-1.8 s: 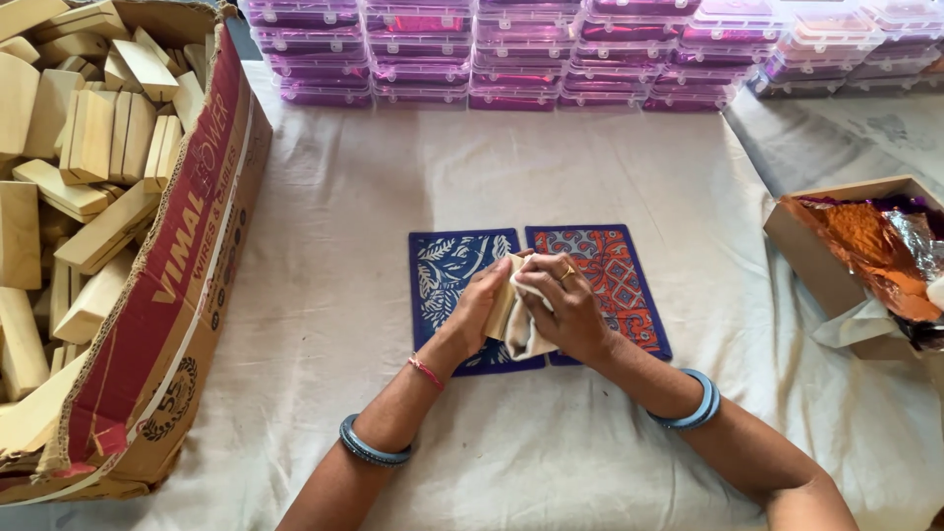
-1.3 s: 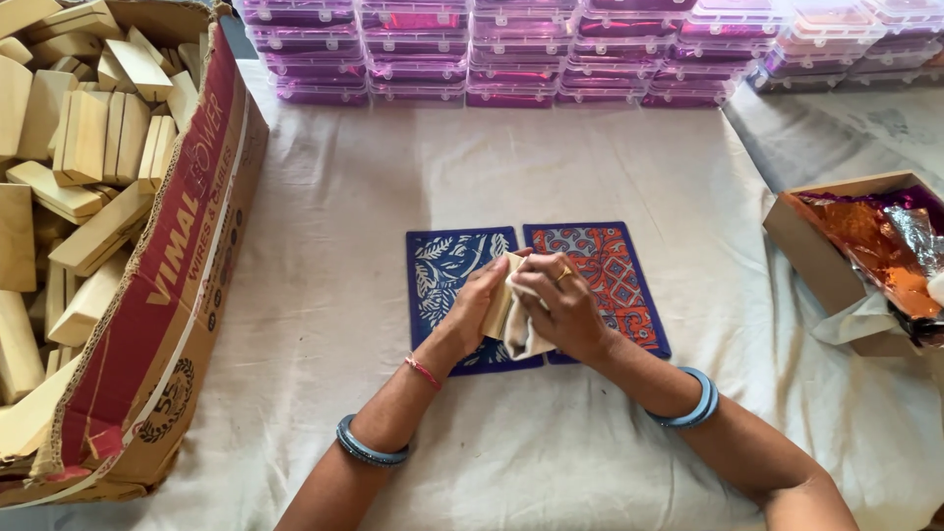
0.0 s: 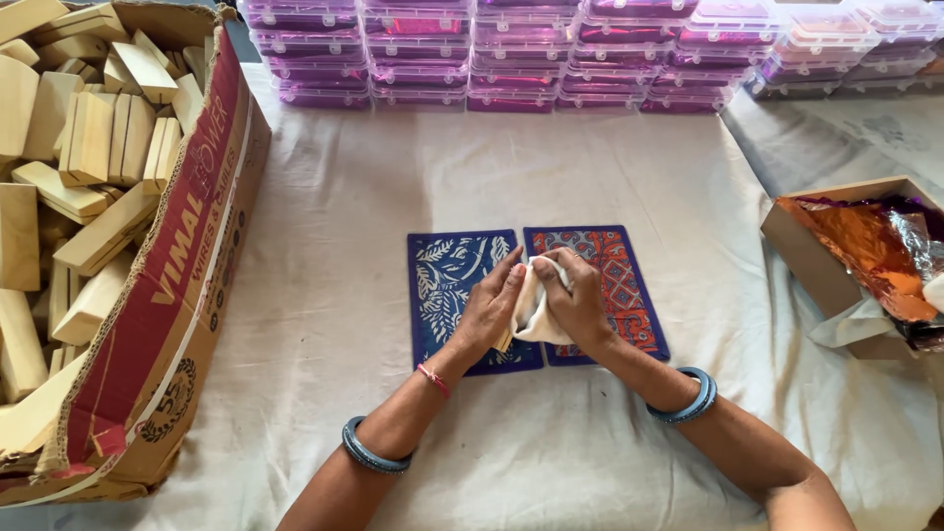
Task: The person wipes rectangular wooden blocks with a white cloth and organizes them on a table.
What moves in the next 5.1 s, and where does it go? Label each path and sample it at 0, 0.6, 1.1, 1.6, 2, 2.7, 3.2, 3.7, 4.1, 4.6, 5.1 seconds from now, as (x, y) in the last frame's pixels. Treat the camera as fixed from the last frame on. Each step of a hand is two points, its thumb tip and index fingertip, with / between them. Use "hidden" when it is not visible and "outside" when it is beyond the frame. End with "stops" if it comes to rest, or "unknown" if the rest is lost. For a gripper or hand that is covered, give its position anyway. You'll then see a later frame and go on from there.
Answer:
rectangular wooden block: (512, 313) (470, 275) (503, 269) (524, 264) (519, 259) (517, 256) (520, 256) (515, 261) (528, 277) (514, 260) (508, 262)
white cloth: (540, 304) (494, 317) (521, 294) (544, 282) (521, 296) (505, 300) (514, 298) (535, 280) (551, 280) (523, 284) (525, 288)
left hand: (521, 268)/(521, 247) (451, 250)/(464, 238) (475, 251)/(485, 250) (530, 295)/(517, 239) (505, 292)/(483, 230) (488, 250)/(513, 245) (491, 251)/(513, 245) (494, 253)/(520, 255) (522, 270)/(533, 269) (500, 255)/(518, 266) (493, 252)/(515, 251)
right hand: (535, 264)/(537, 263) (482, 341)/(479, 299) (517, 295)/(518, 268) (549, 254)/(549, 224) (517, 293)/(502, 270) (515, 295)/(498, 265) (529, 288)/(507, 256) (538, 259)/(530, 232) (560, 240)/(561, 228) (523, 274)/(529, 240) (532, 280)/(513, 254)

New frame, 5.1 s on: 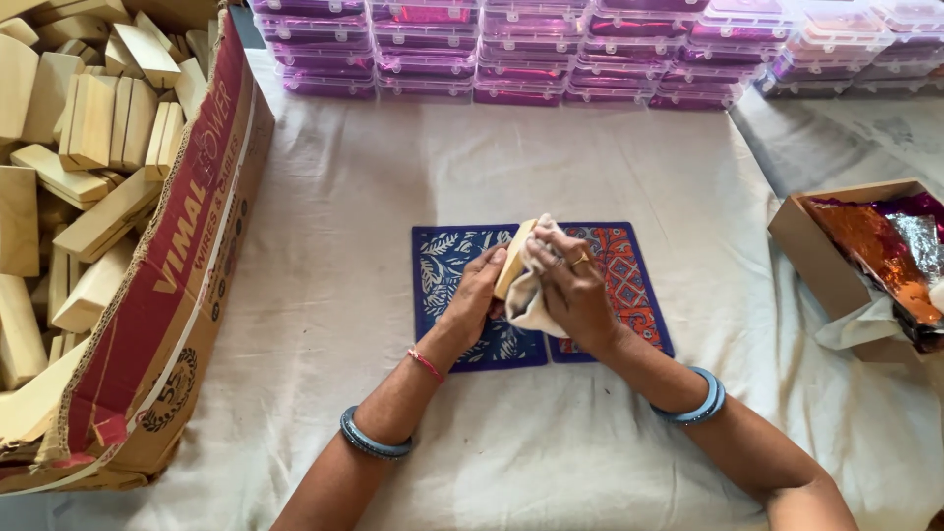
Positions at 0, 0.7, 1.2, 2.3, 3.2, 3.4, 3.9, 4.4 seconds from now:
rectangular wooden block: (515, 260) (527, 281) (532, 296) (516, 264) (514, 259) (521, 260) (533, 260) (532, 286)
white cloth: (533, 286) (536, 289) (562, 282) (531, 304) (510, 335) (522, 317) (521, 321) (552, 289)
left hand: (501, 250)/(522, 249) (518, 260)/(543, 285) (531, 272)/(541, 294) (503, 248)/(524, 276) (494, 245)/(522, 267) (496, 246)/(525, 271) (504, 252)/(529, 269) (536, 270)/(546, 270)
right hand: (539, 278)/(522, 252) (542, 265)/(535, 240) (571, 234)/(562, 235) (542, 276)/(529, 262) (509, 323)/(496, 312) (521, 301)/(510, 286) (521, 304)/(510, 286) (563, 241)/(553, 246)

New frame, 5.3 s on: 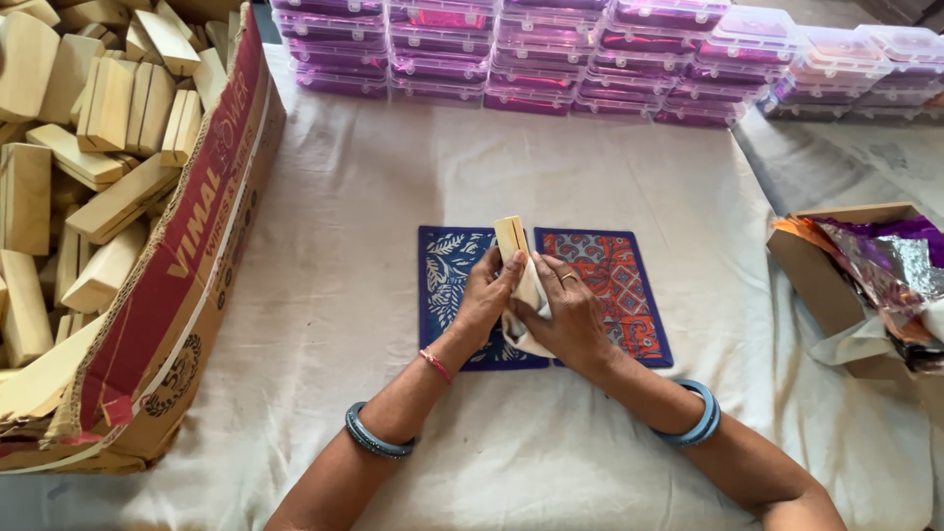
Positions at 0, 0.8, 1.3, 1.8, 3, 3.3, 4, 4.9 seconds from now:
rectangular wooden block: (515, 251) (533, 271) (529, 287) (538, 273) (532, 270) (535, 270) (531, 257) (533, 261)
white cloth: (528, 305) (568, 294) (545, 301) (566, 301) (561, 308) (551, 311) (577, 287) (557, 303)
left hand: (521, 255)/(526, 254) (528, 269)/(523, 258) (530, 298)/(517, 237) (540, 292)/(532, 250) (529, 286)/(525, 258) (528, 288)/(526, 258) (523, 276)/(520, 249) (529, 270)/(531, 253)
right hand: (514, 303)/(537, 253) (563, 253)/(569, 253) (540, 278)/(540, 260) (563, 256)/(563, 243) (552, 271)/(553, 263) (549, 282)/(546, 271) (581, 242)/(580, 233) (563, 270)/(556, 239)

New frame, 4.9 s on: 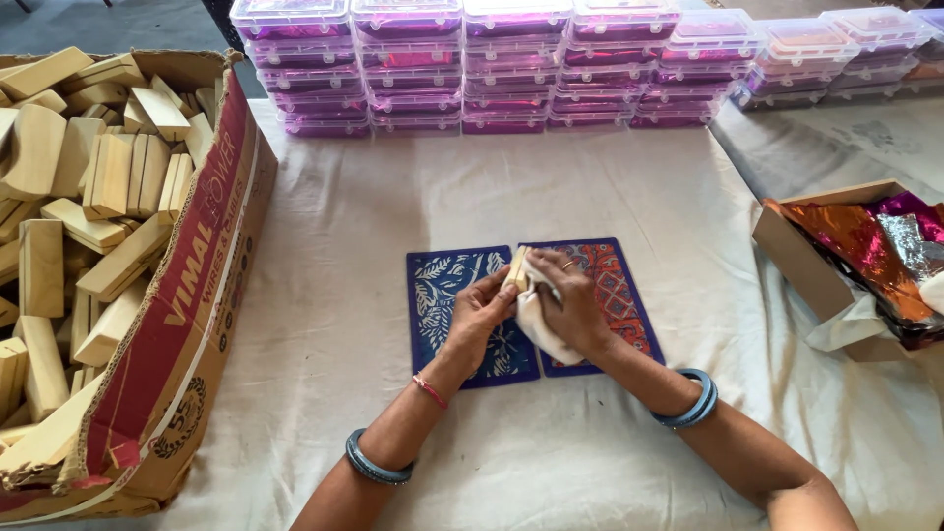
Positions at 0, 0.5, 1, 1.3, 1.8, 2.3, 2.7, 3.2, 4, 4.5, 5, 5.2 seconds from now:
rectangular wooden block: (516, 274) (501, 254) (504, 287) (511, 286) (510, 284) (515, 279) (515, 276) (511, 290) stops
white cloth: (541, 313) (525, 329) (516, 306) (528, 305) (522, 304) (523, 320) (560, 281) (526, 290) (556, 298) (553, 293) (537, 282) (514, 300)
left hand: (512, 283)/(515, 266) (493, 274)/(488, 255) (499, 303)/(483, 252) (502, 304)/(485, 251) (502, 305)/(483, 252) (499, 302)/(479, 251) (507, 295)/(483, 251) (499, 300)/(487, 247) (495, 292)/(487, 265) (506, 300)/(497, 277) (506, 311)/(500, 274) (498, 310)/(500, 273)
right hand: (544, 280)/(534, 250) (529, 318)/(510, 306) (521, 291)/(510, 274) (524, 289)/(512, 272) (530, 299)/(525, 265) (523, 359)/(510, 299) (556, 278)/(549, 249) (530, 304)/(508, 281) (555, 281)/(546, 260) (540, 284)/(541, 257) (537, 296)/(519, 273) (521, 308)/(498, 292)

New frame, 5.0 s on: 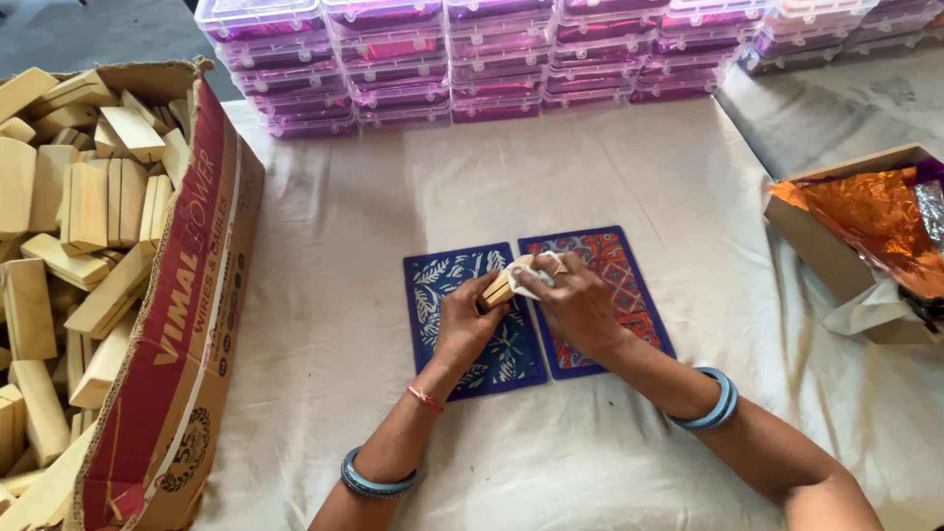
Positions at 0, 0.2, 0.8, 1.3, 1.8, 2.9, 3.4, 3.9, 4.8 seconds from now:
rectangular wooden block: (507, 283) (510, 280) (507, 281) (503, 283) (503, 283) (496, 274) (494, 278) (501, 287) (490, 298)
white cloth: (535, 277) (513, 298) (522, 294) (534, 288) (543, 282) (511, 299) (539, 298) (542, 275) (530, 283)
left hand: (506, 307)/(498, 270) (497, 307)/(497, 269) (502, 304)/(497, 268) (504, 306)/(497, 269) (505, 308)/(497, 269) (483, 273)/(485, 266) (508, 286)/(481, 246) (517, 295)/(499, 249) (473, 263)/(501, 252)
right hand: (537, 292)/(516, 270) (521, 306)/(496, 292) (529, 300)/(508, 286) (539, 287)/(521, 271) (546, 279)/(527, 266) (521, 310)/(498, 292) (532, 282)/(523, 262) (542, 279)/(520, 251) (534, 288)/(509, 263)

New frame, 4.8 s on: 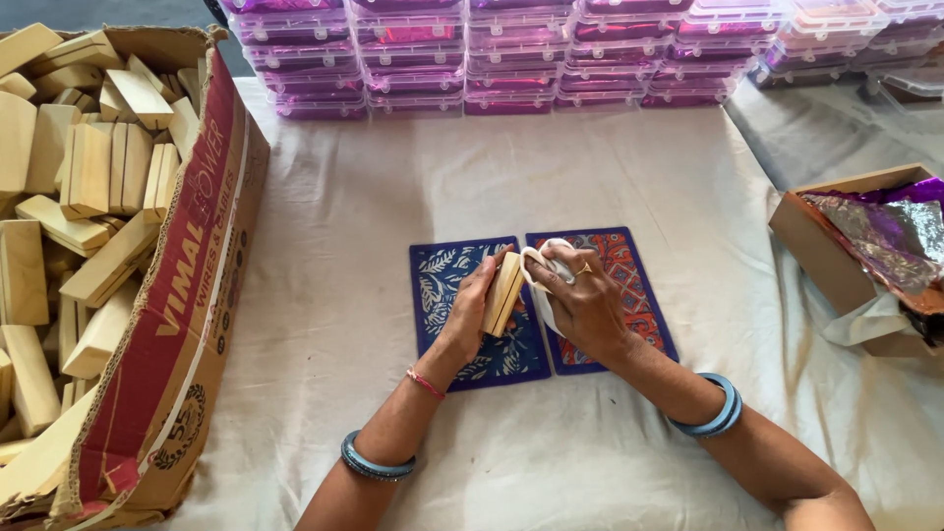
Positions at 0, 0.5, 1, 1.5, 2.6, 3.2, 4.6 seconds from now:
white cloth: (546, 280) (525, 293) (526, 293) (548, 285) (520, 299) (550, 297) (552, 301)
left hand: (489, 257)/(515, 248) (480, 254)/(503, 244) (484, 254)/(507, 245) (488, 256)/(506, 250) (500, 266)/(516, 252) (514, 271)/(524, 264) (512, 269)/(528, 266)
right hand: (549, 285)/(526, 259) (525, 314)/(499, 302) (525, 311)/(503, 297) (542, 289)/(526, 272) (534, 313)/(508, 287) (544, 284)/(544, 263) (544, 293)/(540, 282)

